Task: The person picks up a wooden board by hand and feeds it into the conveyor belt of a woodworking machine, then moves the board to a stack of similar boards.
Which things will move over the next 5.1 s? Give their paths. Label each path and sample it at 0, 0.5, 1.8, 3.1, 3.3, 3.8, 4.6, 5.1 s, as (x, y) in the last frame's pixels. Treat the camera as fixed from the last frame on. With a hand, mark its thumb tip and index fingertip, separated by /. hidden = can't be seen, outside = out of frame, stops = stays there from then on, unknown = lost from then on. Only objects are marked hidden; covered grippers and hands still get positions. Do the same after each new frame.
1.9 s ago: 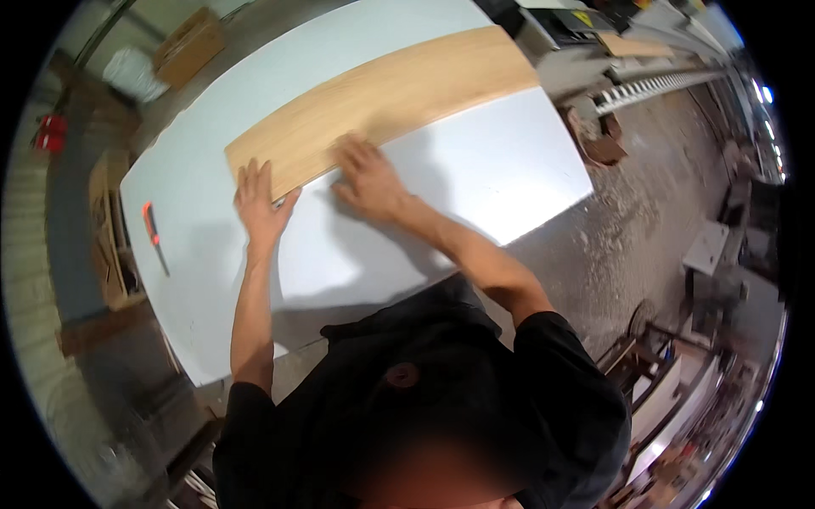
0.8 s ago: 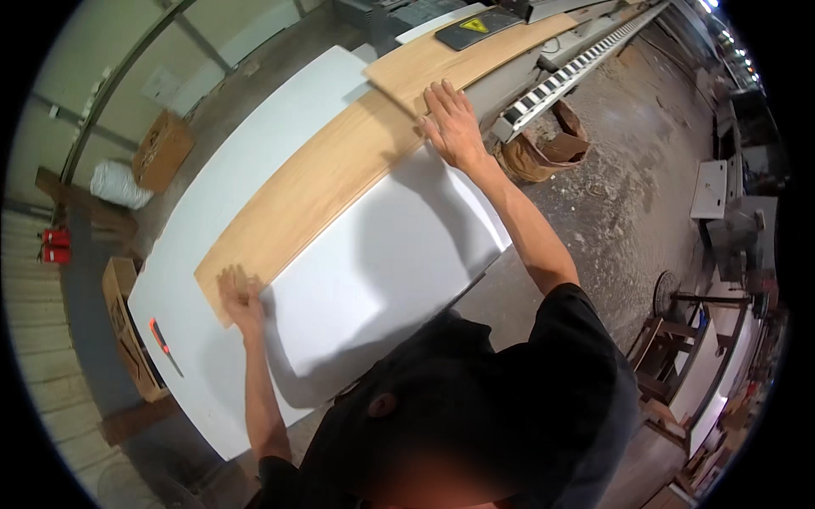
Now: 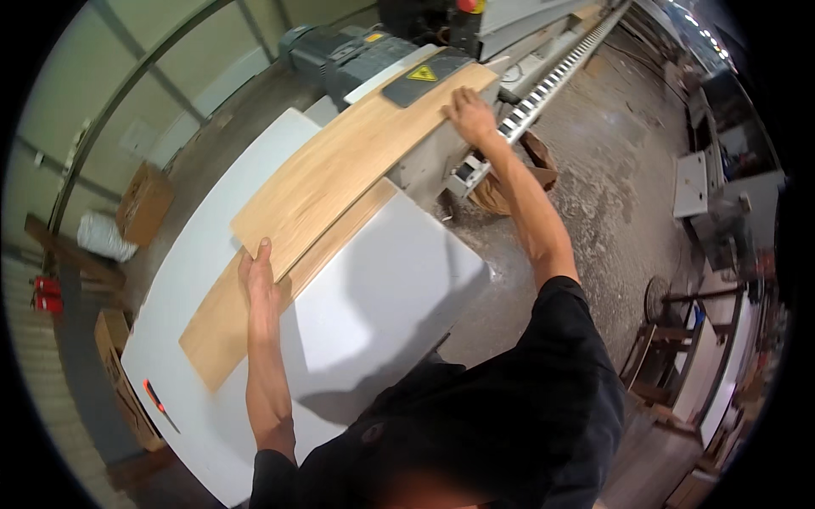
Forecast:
light wooden board: (357, 150) (271, 240) (275, 264) (274, 268) (277, 270) (284, 248) stops
light wooden board: (586, 15) (586, 15) (586, 15) (586, 15) (586, 15) (484, 70) (410, 113) (374, 139)
left hand: (265, 243)/(257, 240) (208, 348)/(211, 347) (217, 377)/(197, 356) (226, 378)/(193, 365) (225, 380)/(193, 366) (225, 345)/(209, 330) (323, 189)/(327, 192) (287, 234)/(282, 228)
right hand: (441, 108)/(454, 90) (401, 125)/(407, 124) (377, 186)/(379, 174) (326, 282)/(317, 250) (362, 231)/(363, 201) (443, 122)/(451, 99) (476, 87)/(486, 73) (489, 75)/(499, 70)

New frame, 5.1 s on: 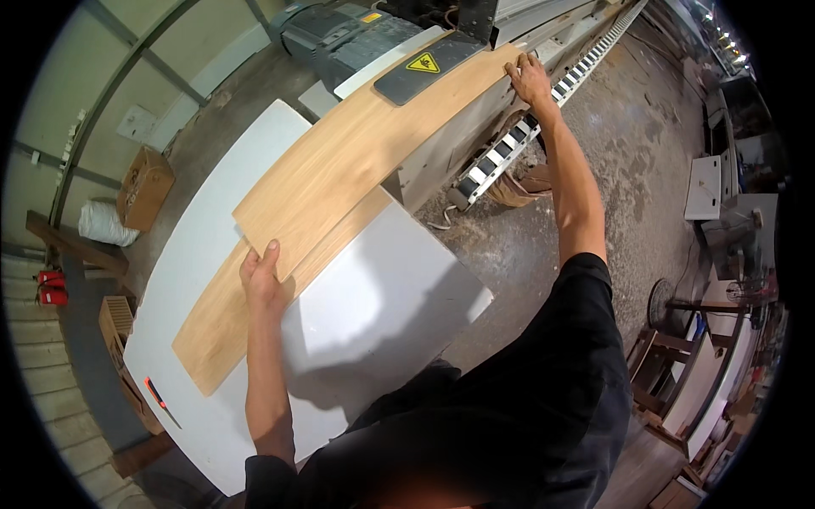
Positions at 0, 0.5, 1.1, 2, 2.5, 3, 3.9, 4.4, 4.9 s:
light wooden board: hidden hidden hidden (285, 387) (305, 372) hidden hidden hidden hidden
light wooden board: (252, 303) hidden hidden (282, 404) (300, 406) hidden hidden hidden hidden
light wooden board: (369, 140) (272, 251) (236, 313) (264, 440) (280, 458) (344, 471) (609, 472) (659, 461) (642, 489)
left hand: (275, 245)/(271, 235) (204, 343)/(209, 340) (202, 355)/(201, 357) (231, 433)/(202, 413) (217, 433)/(190, 407) (221, 432)/(206, 409) (585, 346)/(581, 308) (689, 363)/(686, 345) (686, 427)/(688, 415)
right hand: (505, 64)/(516, 59) (443, 130)/(457, 120) (363, 172)/(386, 159) (541, 290)/(517, 246) (514, 283)/(481, 247) (552, 341)/(536, 309) (592, 479)/(574, 467) (580, 508)/(566, 498) outside/(549, 503)

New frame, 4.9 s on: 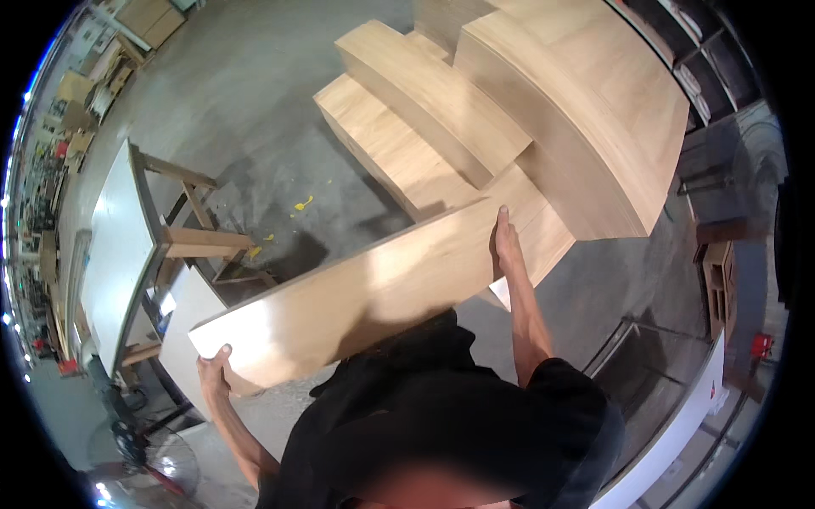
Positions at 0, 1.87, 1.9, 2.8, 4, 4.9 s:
light wooden board: (357, 299) (421, 101) (421, 101) (431, 109) (441, 99) hidden
left hand: (229, 351)/(218, 340) (355, 40)/(348, 49) (356, 40)/(349, 49) (365, 38)/(359, 47) (380, 122)/(384, 123) (551, 336)/(546, 332)
right hand: (506, 209)/(496, 228) (519, 161)/(521, 188) (519, 161)/(519, 188) (515, 192)/(500, 197) (390, 249)/(385, 249) (473, 419)/(468, 414)

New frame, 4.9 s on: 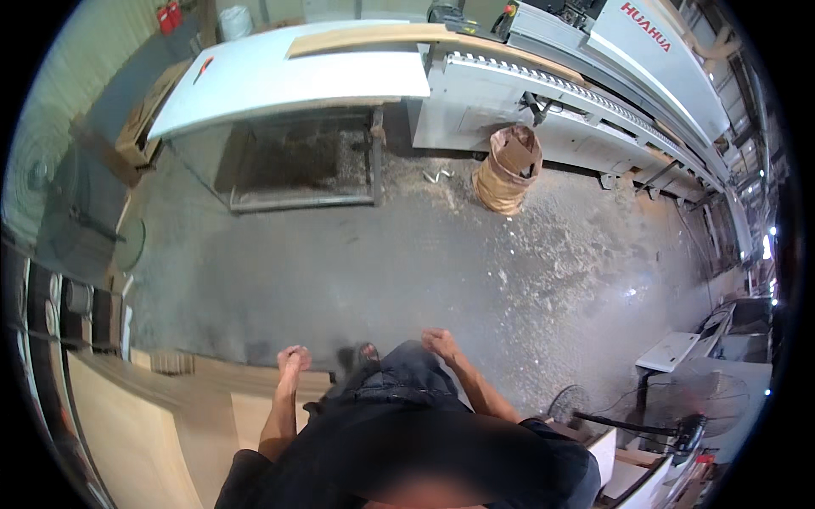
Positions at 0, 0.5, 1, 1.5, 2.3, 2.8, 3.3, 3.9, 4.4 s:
light wooden board: (516, 53) (516, 53) (451, 44) (419, 46) (358, 38) (337, 36) (336, 52) (329, 61) (335, 58)
left hand: (302, 349)/(304, 351) (313, 243)/(313, 246) (310, 88)/(309, 93) (339, 39)/(341, 46) (266, 59)/(264, 65) (261, 65)/(257, 65) (263, 64)/(256, 63) (255, 79)/(247, 76) (256, 92)/(250, 76)
right hand: (423, 335)/(423, 339) (398, 172)/(396, 171) (406, 39)/(404, 46) (440, 48)/(435, 53) (369, 53)/(368, 58) (326, 52)/(332, 56) (411, 48)/(421, 49) (422, 63)/(432, 64) (426, 72)/(436, 67)

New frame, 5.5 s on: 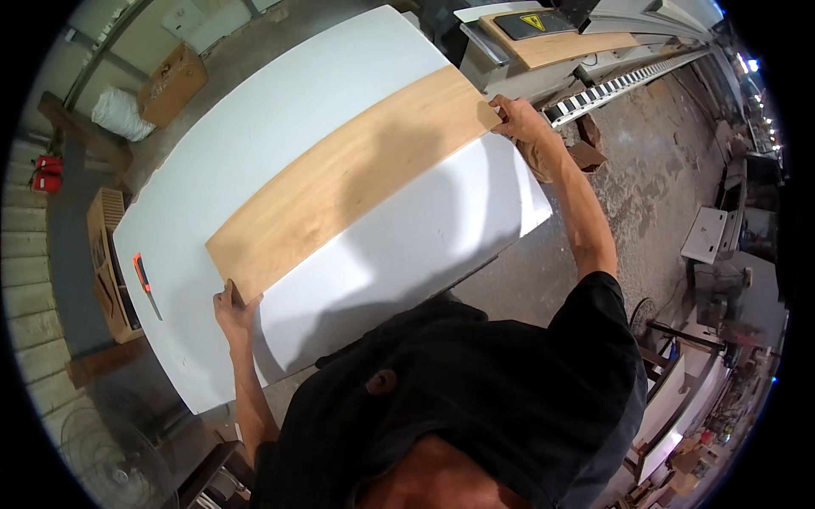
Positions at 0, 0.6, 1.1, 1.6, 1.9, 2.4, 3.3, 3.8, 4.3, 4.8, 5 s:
light wooden board: (350, 176) (376, 169) (376, 169) (376, 169) (376, 169) hidden hidden hidden hidden hidden hidden
light wooden board: (560, 42) (517, 47) (468, 58) (428, 76) (398, 104) (306, 206) (331, 185) (337, 178) (341, 183) (316, 196) (310, 192)
left hand: (258, 301)/(228, 283) (295, 217)/(279, 204) (378, 104)/(370, 106) (310, 135)/(303, 134) (266, 209)/(266, 209) (198, 303)/(178, 293) (228, 271)/(220, 282) (246, 275)/(219, 266) (247, 296)/(215, 275) (249, 293)/(215, 271) (255, 294)/(228, 273)
right hand: (496, 130)/(494, 108) (477, 83)/(489, 56) (524, 65)/(533, 50) (556, 45)/(561, 45) (527, 43)/(532, 42) (517, 53)/(519, 43) (479, 91)/(484, 83) (485, 108)/(482, 93) (491, 129)/(487, 91) (497, 127)/(487, 98) (495, 125)/(484, 99)

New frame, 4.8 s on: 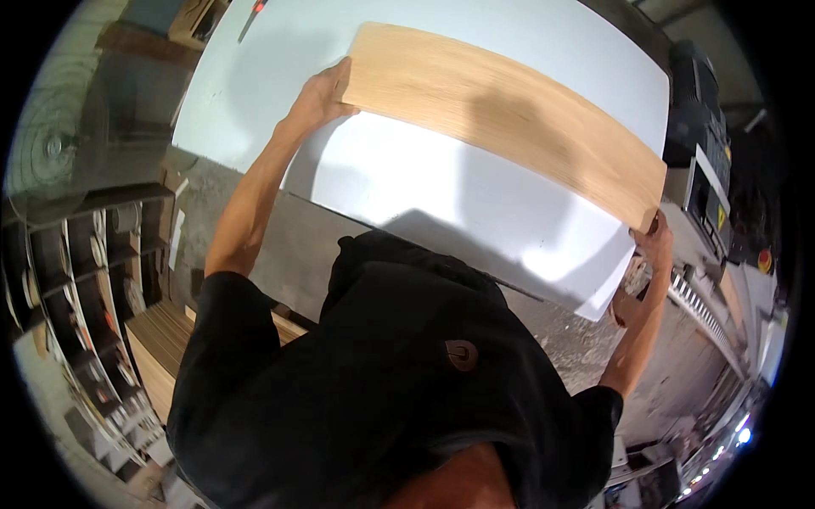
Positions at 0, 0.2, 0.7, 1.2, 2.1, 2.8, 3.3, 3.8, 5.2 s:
light wooden board: (509, 112) (507, 103) (549, 151) (549, 151) (549, 151) (549, 151) hidden hidden hidden
light wooden board: (731, 299) (731, 299) (731, 299) (731, 299) (700, 199) (707, 200) (618, 170) (575, 138) (605, 180)
left hand: (352, 104)/(348, 57) (357, 111)/(354, 71) (319, 98)/(306, 76) (390, 93)/(392, 69) (623, 124)/(610, 112) (470, 58)/(459, 52) (333, 70)/(306, 53) (359, 70)/(355, 56) (345, 65)/(336, 62)
right hand: (634, 231)/(651, 208) (635, 229)/(648, 206) (613, 200)/(634, 182) (674, 226)/(689, 223) (707, 253)/(714, 254) (703, 239)/(698, 244) (642, 196)/(647, 202) (646, 186)/(646, 201) (651, 180)/(649, 195)

